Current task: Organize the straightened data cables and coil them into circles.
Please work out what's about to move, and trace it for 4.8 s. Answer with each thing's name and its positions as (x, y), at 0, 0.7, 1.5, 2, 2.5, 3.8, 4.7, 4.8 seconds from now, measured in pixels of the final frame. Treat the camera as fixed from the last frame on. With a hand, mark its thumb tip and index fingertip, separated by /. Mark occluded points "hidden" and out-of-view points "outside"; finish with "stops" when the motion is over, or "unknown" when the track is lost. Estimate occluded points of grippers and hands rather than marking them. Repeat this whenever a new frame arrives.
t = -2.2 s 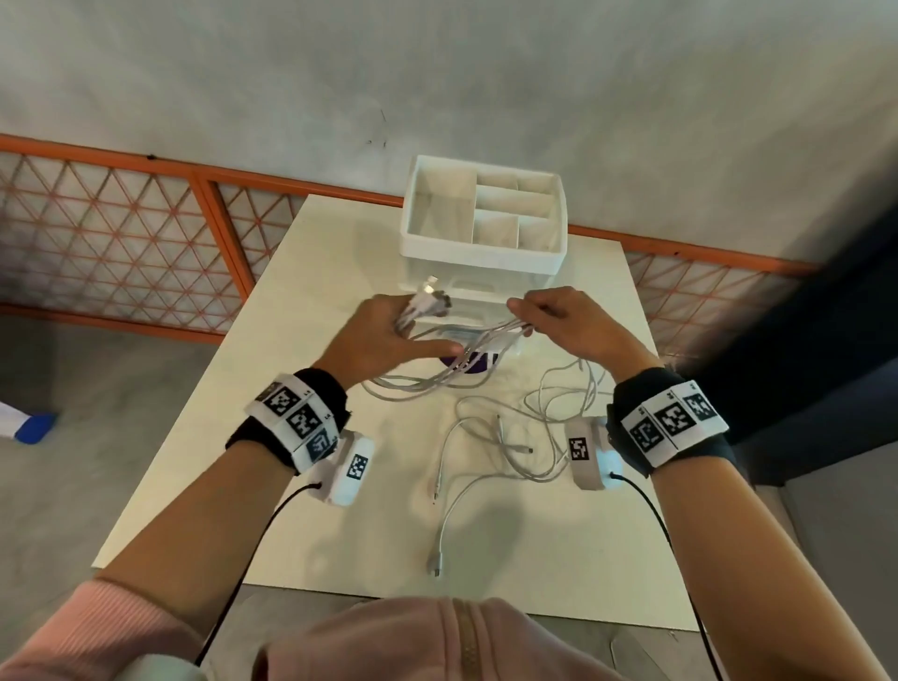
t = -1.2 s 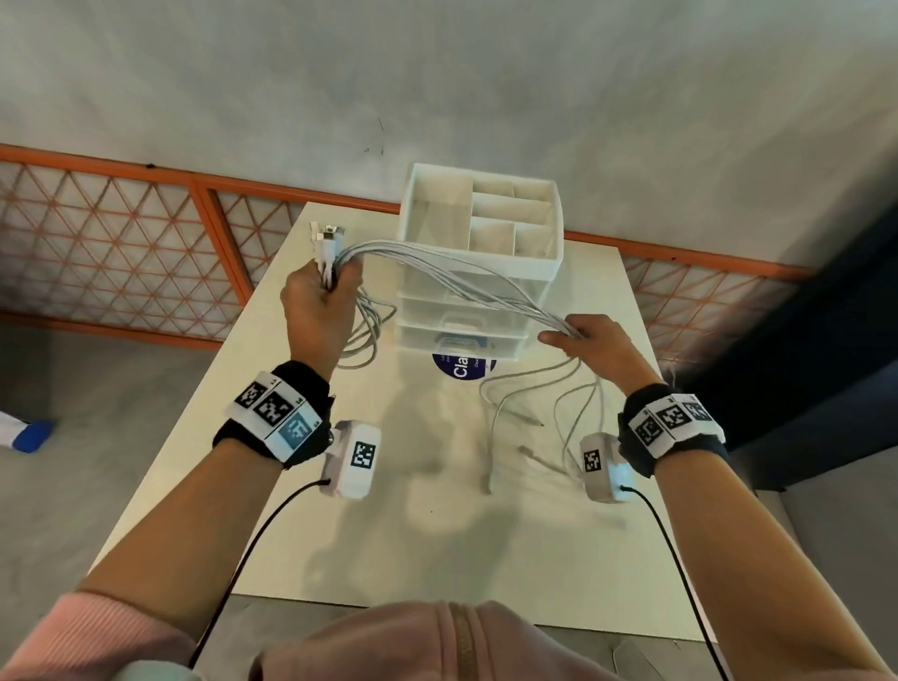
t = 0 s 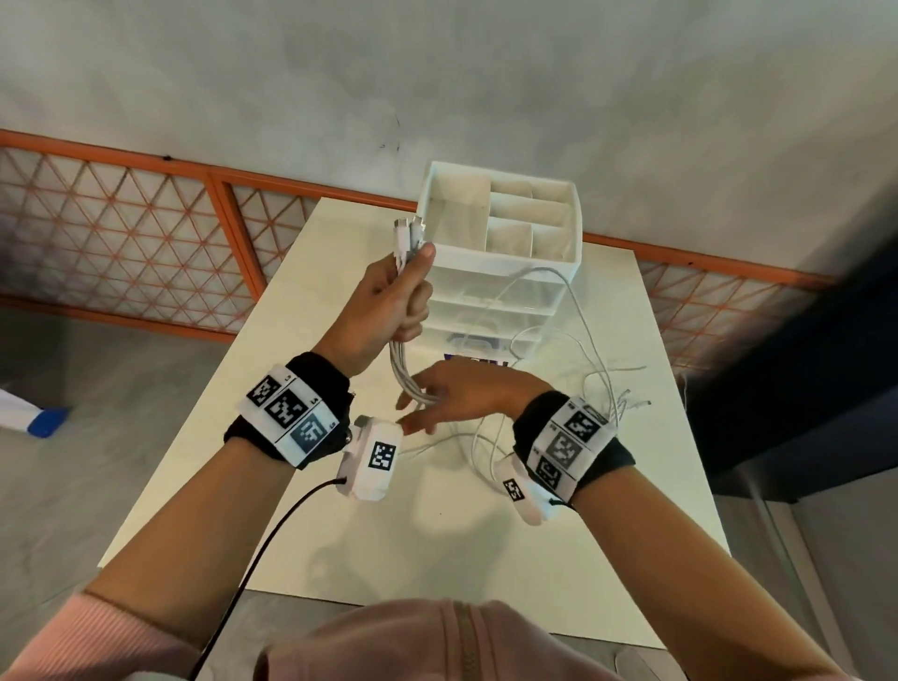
bundle of white data cables: (417, 386) (454, 309) (485, 276) (471, 298) (461, 315) (383, 315) (405, 335) (407, 331)
left hand: (432, 247)/(409, 283) (393, 329)/(398, 354) (433, 278)/(430, 312) (442, 284)/(454, 314) (476, 310)/(482, 322) (348, 244)/(366, 264) (398, 256)/(407, 285) (413, 259)/(416, 290)
right hand: (391, 424)/(403, 414) (426, 326)/(468, 331) (505, 256)/(494, 291) (488, 262)/(485, 288) (465, 263)/(468, 289) (447, 350)/(423, 346) (458, 370)/(440, 374) (466, 356)/(465, 365)

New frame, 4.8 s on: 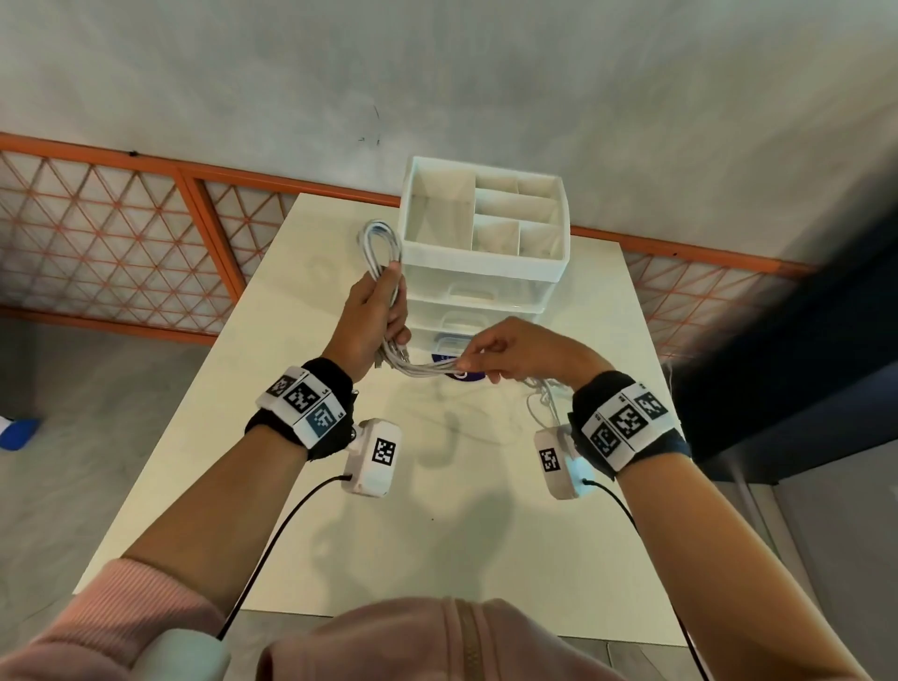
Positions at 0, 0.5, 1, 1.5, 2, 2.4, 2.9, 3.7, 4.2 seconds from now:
bundle of white data cables: (393, 337) (456, 321) (456, 332) (464, 348) (486, 347) (482, 352) (465, 318) (468, 332) (467, 348)
left hand: (397, 262)/(401, 294) (467, 289)/(479, 314) (473, 297)/(476, 330) (470, 305)/(473, 361) (518, 360)/(472, 374) (500, 363)/(456, 379) (469, 305)/(444, 347) (500, 309)/(505, 321) (503, 326)/(503, 357)
right hand: (455, 361)/(454, 371) (467, 330)/(475, 316) (465, 332)/(483, 311) (489, 287)/(498, 289) (478, 278)/(509, 270) (486, 300)/(504, 317) (531, 269)/(521, 331) (496, 272)/(461, 303) (482, 260)/(452, 271)

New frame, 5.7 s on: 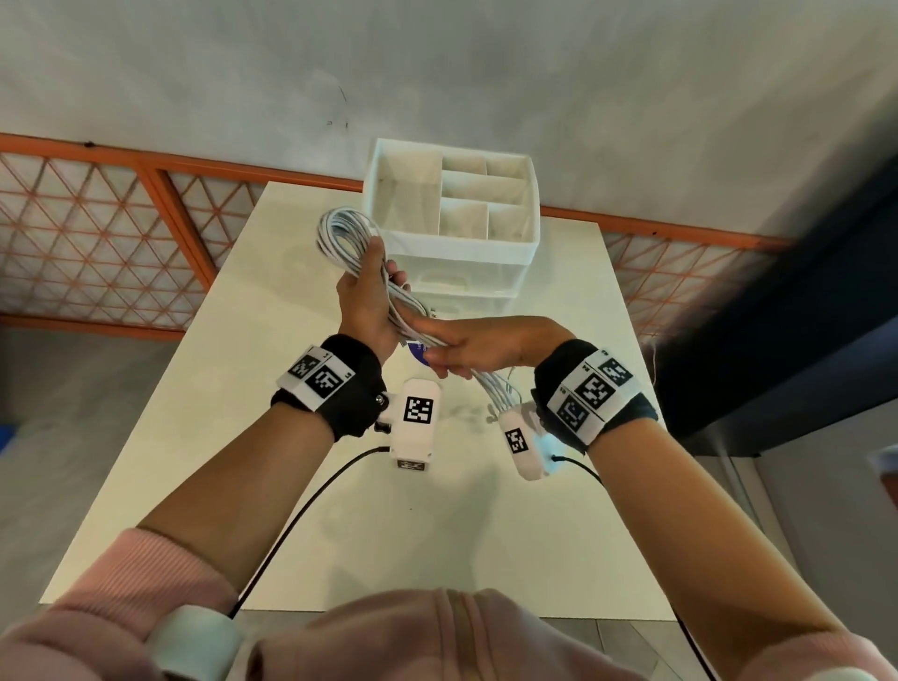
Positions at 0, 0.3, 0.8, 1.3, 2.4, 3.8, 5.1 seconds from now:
bundle of white data cables: (386, 292) (388, 296) (359, 293) (375, 284) (435, 284) (437, 324) (443, 312)
left hand: (379, 240)/(389, 256) (395, 246)/(397, 270) (326, 248)/(334, 266) (384, 228)/(376, 249) (465, 262)/(478, 290) (424, 240)/(447, 336) (480, 303)/(472, 309)
right hand: (421, 355)/(386, 313) (431, 347)/(394, 313) (446, 319)/(435, 310) (441, 342)/(460, 369) (439, 321)/(466, 231) (445, 245)/(473, 229) (497, 211)/(464, 256)

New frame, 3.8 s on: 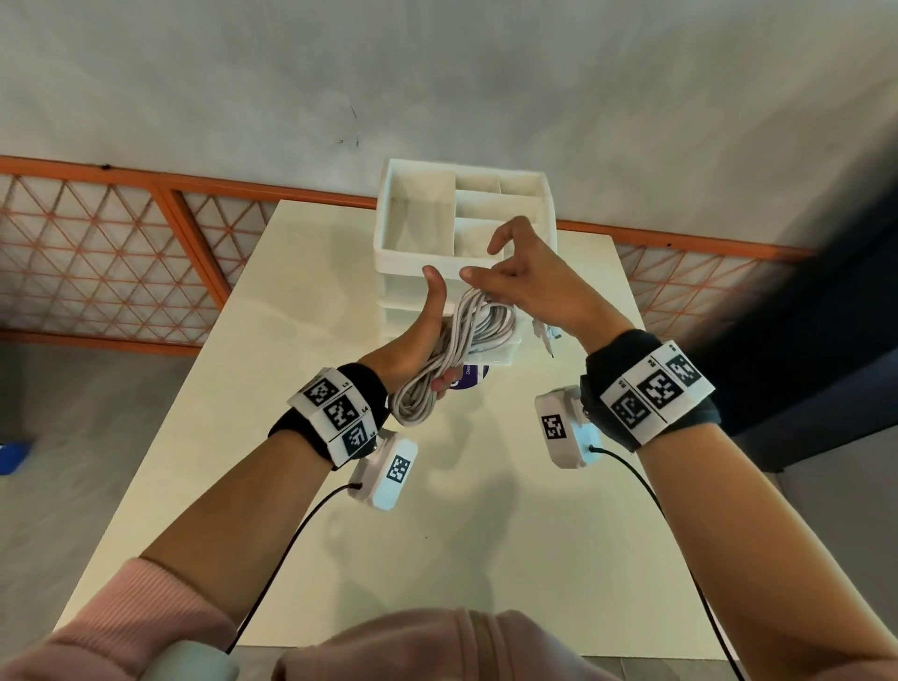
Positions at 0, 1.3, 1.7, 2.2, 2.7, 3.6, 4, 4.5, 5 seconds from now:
bundle of white data cables: (455, 351) (460, 337) (464, 341) (469, 344) (465, 338) (465, 329) (471, 327) (475, 328) (478, 352)
left hand: (441, 266)/(466, 363) (498, 328)/(490, 335) (498, 321)/(503, 324) (499, 329)/(504, 309) (489, 318)/(492, 314) (490, 298)/(500, 299) (490, 296)/(503, 289) (487, 293)/(494, 261) (467, 254)/(462, 276)
right hand: (462, 270)/(491, 253) (515, 233)/(480, 278) (497, 256)/(467, 301) (493, 268)/(462, 307) (489, 279)/(452, 306) (450, 340)/(434, 335) (455, 357)/(453, 362) (448, 356)/(465, 355) (445, 376)/(466, 375)

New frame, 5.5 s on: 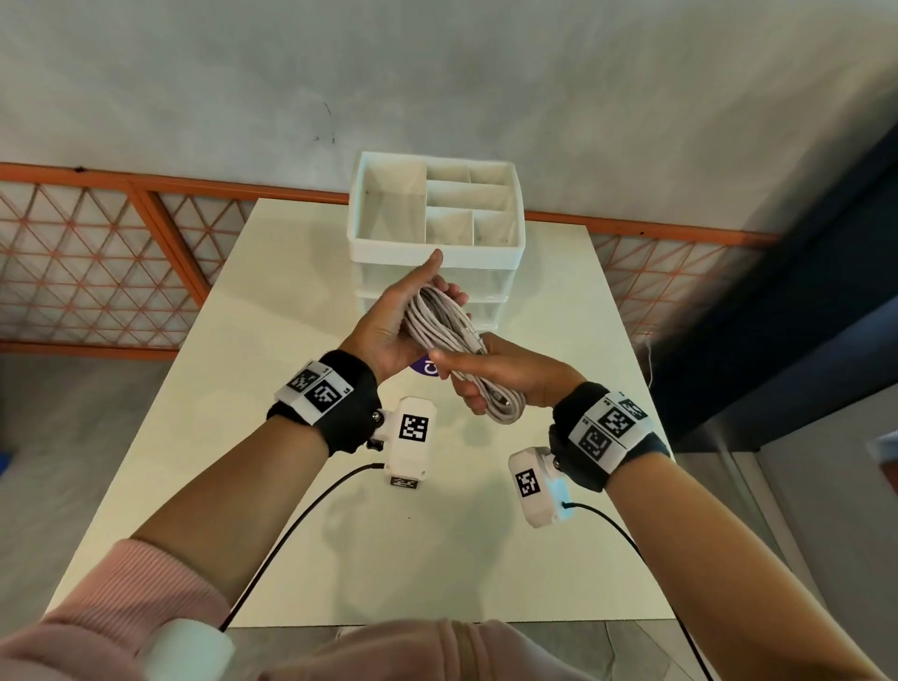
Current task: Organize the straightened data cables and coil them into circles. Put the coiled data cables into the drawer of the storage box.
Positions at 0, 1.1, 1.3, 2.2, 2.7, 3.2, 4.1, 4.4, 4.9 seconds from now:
bundle of white data cables: (463, 351) (483, 380) (487, 370) (485, 340) (444, 331) (445, 327) (437, 329) stops
clear plastic drawer: (480, 315) (480, 315) (480, 315) (424, 333) (414, 338) (414, 341) (411, 338) stops
left hand: (435, 256)/(439, 287) (462, 290)/(450, 323) (439, 278)/(466, 314) (426, 332)/(443, 349) (429, 349)/(441, 362) (426, 350)/(440, 361) (460, 334)/(415, 364) (433, 339)/(439, 354) (426, 340)/(440, 352)
right hand: (428, 354)/(445, 376) (452, 349)/(458, 391) (462, 345)/(468, 384) (463, 320)/(469, 357) (416, 325)/(441, 348) (420, 314)/(438, 341) (414, 324)/(431, 344) (417, 323)/(427, 325) (416, 323)/(442, 294)

